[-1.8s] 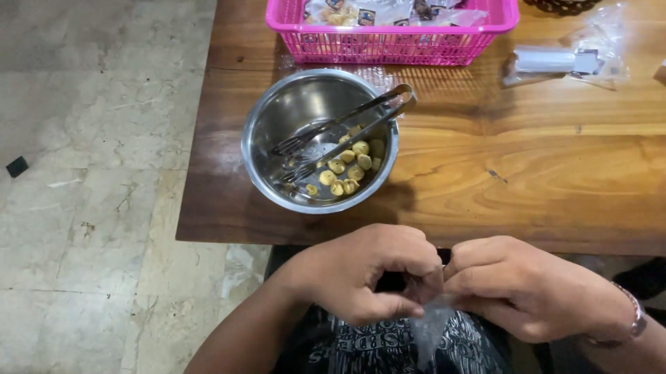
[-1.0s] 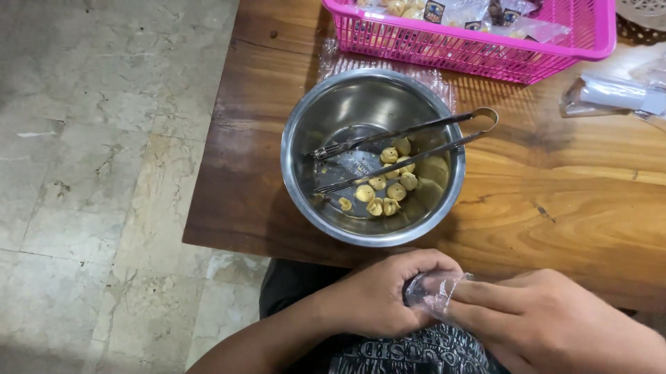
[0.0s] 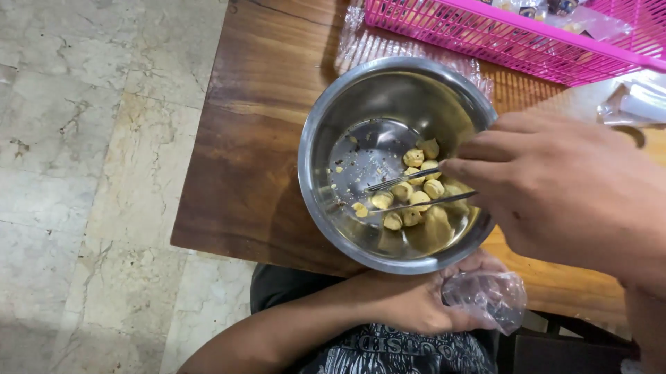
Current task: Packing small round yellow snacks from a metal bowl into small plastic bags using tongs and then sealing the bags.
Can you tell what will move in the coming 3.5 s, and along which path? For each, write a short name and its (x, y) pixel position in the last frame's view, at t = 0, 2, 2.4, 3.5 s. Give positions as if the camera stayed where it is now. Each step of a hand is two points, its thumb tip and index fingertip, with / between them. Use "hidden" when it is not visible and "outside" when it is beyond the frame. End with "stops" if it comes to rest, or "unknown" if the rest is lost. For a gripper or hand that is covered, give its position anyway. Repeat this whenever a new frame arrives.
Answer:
metal tongs: (458, 181) hidden hidden (626, 269)
round yellow snack: (383, 199) hidden (462, 283) (455, 280)
round yellow snack: (392, 220) (392, 220) (392, 220) (497, 284)
left hand: (489, 323)/(505, 271) (494, 323)/(511, 280) (500, 328)/(510, 289) (489, 323)/(507, 274)

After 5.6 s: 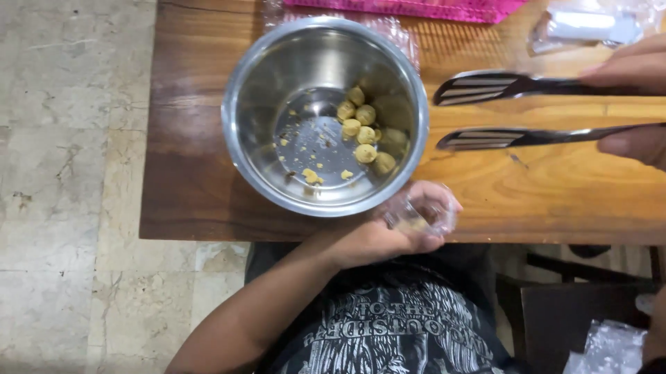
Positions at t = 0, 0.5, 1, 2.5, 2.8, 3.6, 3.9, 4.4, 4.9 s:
metal tongs: hidden (499, 97) (415, 129) (360, 123) stops
small clear plastic bag: (420, 216) (425, 222) (415, 215) (412, 218) (434, 217) (481, 166) (485, 175) (483, 183) (482, 186)
round yellow snack: (365, 154) (365, 154) (356, 156) (406, 218) (424, 211) hidden hidden hidden hidden
left hand: (438, 239)/(451, 211) (434, 245)/(453, 218) (426, 239)/(447, 213) (434, 247)/(443, 214) (454, 230)/(468, 197) (470, 183)/(477, 162) (481, 203)/(486, 155) (463, 199)/(499, 158) (477, 193)/(485, 179)

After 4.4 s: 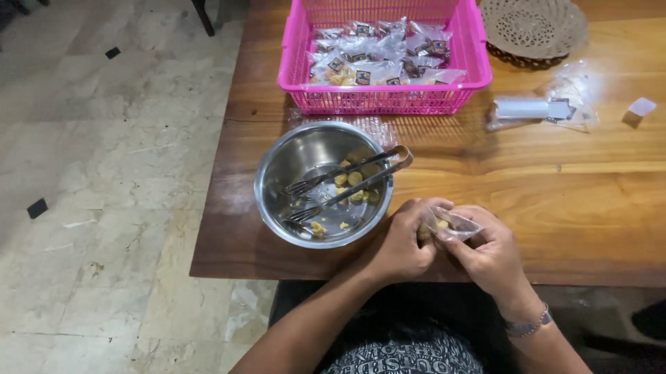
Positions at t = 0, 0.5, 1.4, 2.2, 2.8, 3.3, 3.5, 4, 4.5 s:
small clear plastic bag: (447, 224) (448, 227) (454, 306) (441, 323) (441, 311) (444, 298) (451, 301) (462, 286) (470, 276)
left hand: (436, 240)/(453, 204) (444, 233)/(448, 221) (451, 285)/(450, 287) (428, 299)/(416, 301) (398, 303)/(409, 290) (410, 284)/(426, 263) (422, 276)/(435, 257) (436, 255)/(439, 251) (453, 239)/(462, 212)
right hand: (440, 232)/(445, 218) (444, 234)/(441, 230) (457, 310)/(451, 310) (460, 330)/(456, 343) (464, 330)/(457, 335) (468, 325)/(457, 326) (470, 325)/(458, 323) (473, 313)/(456, 310) (477, 304)/(462, 301)

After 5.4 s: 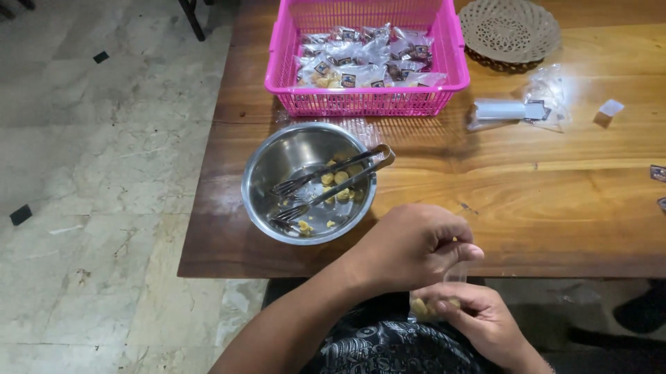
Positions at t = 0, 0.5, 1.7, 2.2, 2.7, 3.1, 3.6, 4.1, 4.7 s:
small clear plastic bag: (439, 291) (435, 299) (417, 306) (411, 309) (433, 300) (474, 282) (451, 286) (444, 298) (440, 285)
left hand: (478, 254)/(459, 253) (477, 268)/(447, 262) (444, 258)/(424, 265) (446, 265)/(432, 275) (459, 283)/(468, 245) (425, 317)/(422, 275) (406, 319)/(413, 316) (400, 314)/(398, 324) (403, 328)/(415, 324)
right hand: (437, 304)/(418, 299) (437, 320)/(416, 312) (407, 308)/(421, 263) unknown

